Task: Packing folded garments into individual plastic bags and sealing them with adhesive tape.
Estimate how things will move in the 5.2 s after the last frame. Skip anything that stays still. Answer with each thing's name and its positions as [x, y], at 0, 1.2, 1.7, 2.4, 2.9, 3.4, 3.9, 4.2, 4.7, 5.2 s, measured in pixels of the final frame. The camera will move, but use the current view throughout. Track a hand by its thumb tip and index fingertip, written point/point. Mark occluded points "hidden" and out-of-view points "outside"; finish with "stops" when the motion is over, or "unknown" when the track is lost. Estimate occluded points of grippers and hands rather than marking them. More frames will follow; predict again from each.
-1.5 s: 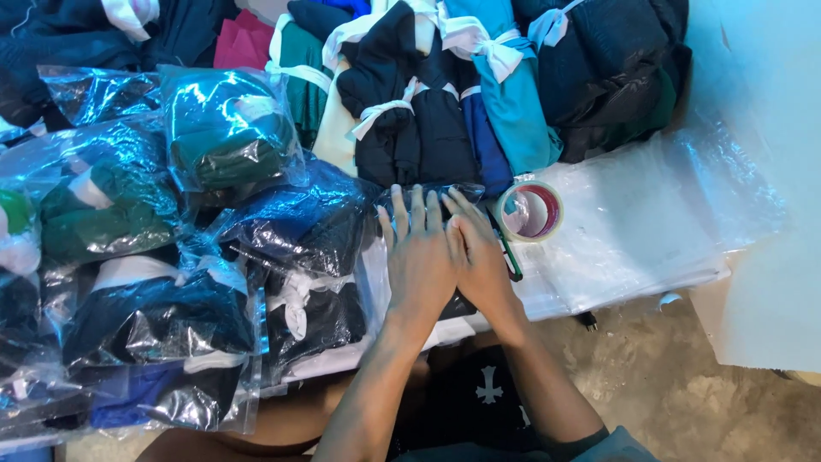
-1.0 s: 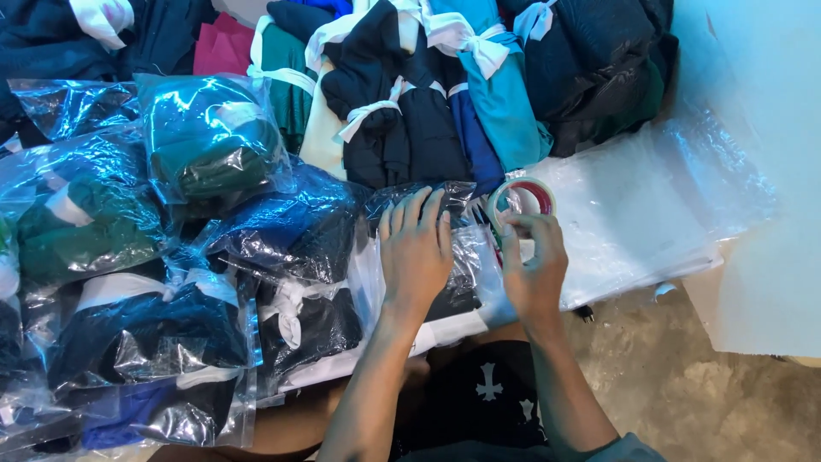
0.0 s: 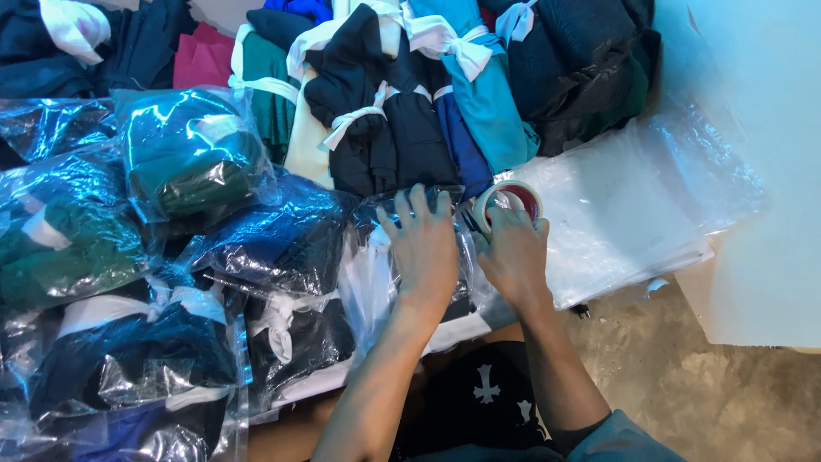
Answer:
clear tape roll with red core: [509, 207] [444, 186] [403, 194] [375, 211] stops
red and green thread snips: [472, 226] [442, 239] [436, 222] [417, 235] [423, 250] [428, 244] [426, 244] [429, 241] stops
left hand: [442, 224]/[441, 194] [361, 189]/[390, 159] [419, 209]/[369, 172] [383, 239]/[344, 187] [397, 241]/[352, 183] [399, 240]/[354, 188] [396, 236]/[350, 185] stops
right hand: [475, 234]/[485, 222] [454, 218]/[452, 201] [441, 216]/[432, 191] [407, 232]/[406, 215] [402, 234]/[401, 218] [410, 230]/[408, 220] stops

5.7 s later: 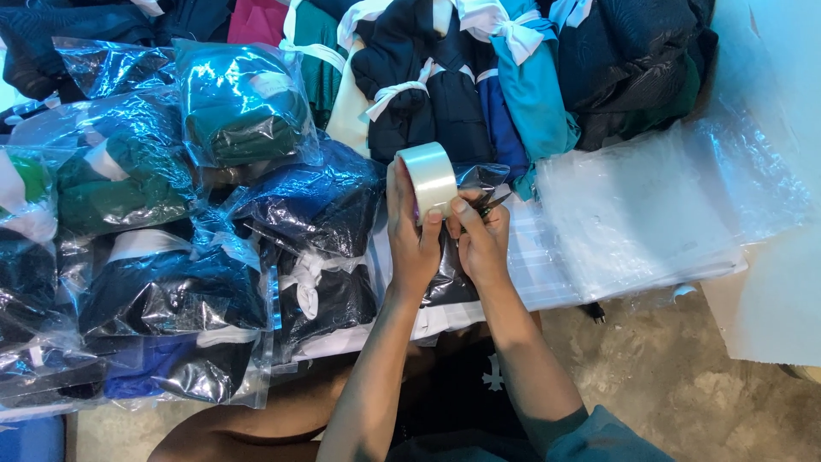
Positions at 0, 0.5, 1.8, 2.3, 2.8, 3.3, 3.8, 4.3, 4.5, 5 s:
right hand: [457, 202]/[447, 201] [455, 197]/[448, 213] [451, 201]/[450, 205] [455, 203]/[454, 209] [461, 196]/[458, 213] [459, 193]/[456, 217] [460, 190]/[458, 220] [442, 206]/[447, 204] stops

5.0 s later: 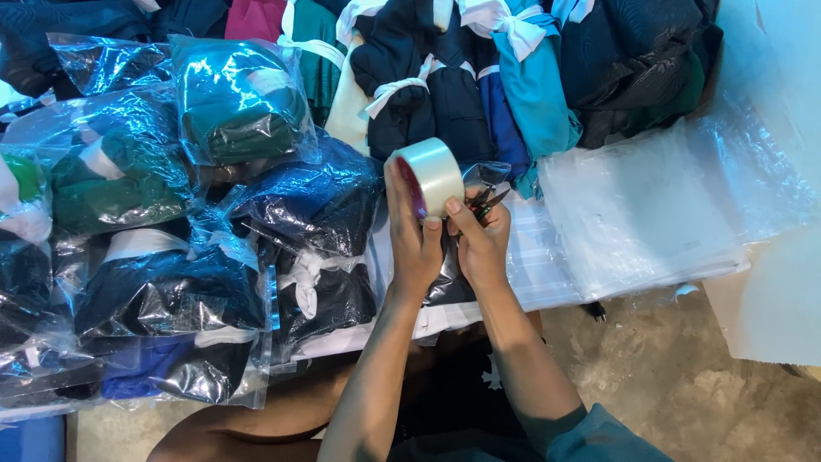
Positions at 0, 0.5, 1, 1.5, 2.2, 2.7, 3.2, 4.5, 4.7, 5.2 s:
clear tape roll with red core: [428, 178] [424, 185] [404, 187] [411, 186] stops
left hand: [439, 215]/[394, 162] [447, 229]/[385, 182] [454, 214]/[365, 181] [454, 210]/[363, 181] [454, 209]/[353, 183] [452, 212]/[358, 182] [453, 211]/[371, 176] stops
right hand: [453, 202]/[453, 207] [460, 201]/[477, 165] [452, 200]/[448, 182] [453, 199]/[451, 189] [450, 194]/[449, 187] [450, 196]/[450, 194] [452, 200]/[449, 198] [450, 199]/[445, 203] stops

